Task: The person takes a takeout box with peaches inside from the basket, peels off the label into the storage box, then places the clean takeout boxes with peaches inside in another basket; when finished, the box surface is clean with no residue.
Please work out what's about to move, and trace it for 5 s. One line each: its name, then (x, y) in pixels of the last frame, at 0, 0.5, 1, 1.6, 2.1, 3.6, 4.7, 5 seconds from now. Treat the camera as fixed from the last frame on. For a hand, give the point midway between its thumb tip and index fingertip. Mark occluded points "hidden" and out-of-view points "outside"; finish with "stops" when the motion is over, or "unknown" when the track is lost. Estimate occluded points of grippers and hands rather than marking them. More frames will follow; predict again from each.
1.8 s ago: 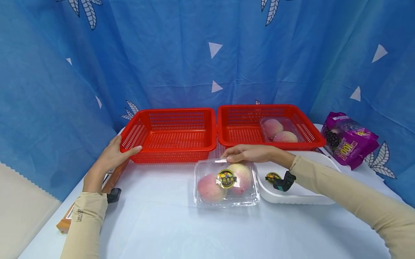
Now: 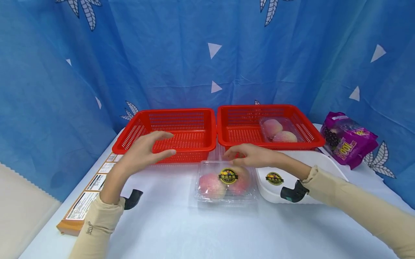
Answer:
round black and gold label sticker: (228, 176) (228, 177) (228, 176) (229, 173) (234, 173) (293, 174) (299, 178) (299, 179)
left hand: (172, 147) (214, 174) (214, 174) unknown
right hand: (227, 163) (228, 174) (229, 175) (230, 171) (237, 171) (295, 173) (297, 179) (300, 179)

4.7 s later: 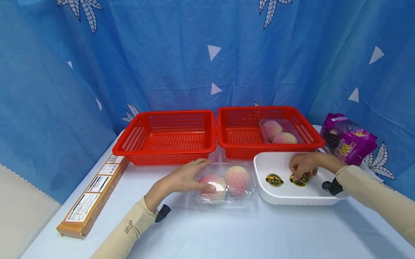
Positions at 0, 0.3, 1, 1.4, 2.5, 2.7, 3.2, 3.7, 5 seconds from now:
right hand: (297, 180) (300, 180) (302, 179) (303, 178) (244, 164) (234, 164) (224, 167) (225, 172) (230, 177)

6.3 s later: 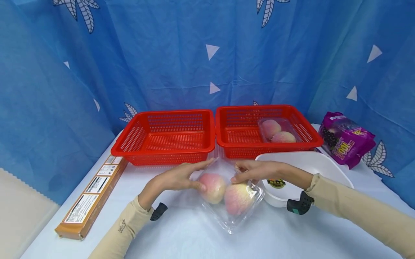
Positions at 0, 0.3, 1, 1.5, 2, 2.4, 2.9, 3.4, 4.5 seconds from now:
clear plastic takeout box with two peaches: (227, 194) (227, 194) (233, 188) (238, 187) (248, 185) (257, 178) (263, 162) (258, 141) (246, 120)
left hand: (210, 176) (210, 175) (209, 163) (210, 141) (219, 135) stops
right hand: (238, 180) (238, 182) (242, 177) (249, 175) (259, 170) (270, 164) (277, 153) (275, 136) (257, 116)

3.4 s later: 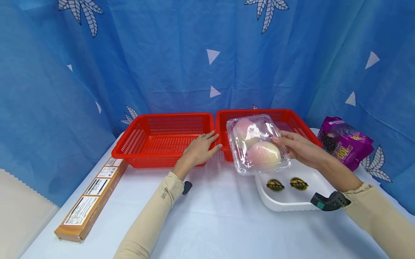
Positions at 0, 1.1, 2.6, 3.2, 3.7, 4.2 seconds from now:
clear plastic takeout box with two peaches: (257, 144) (246, 124) (243, 127) (241, 131) hidden hidden
right hand: (274, 140) (256, 119) (254, 120) (249, 125) unknown

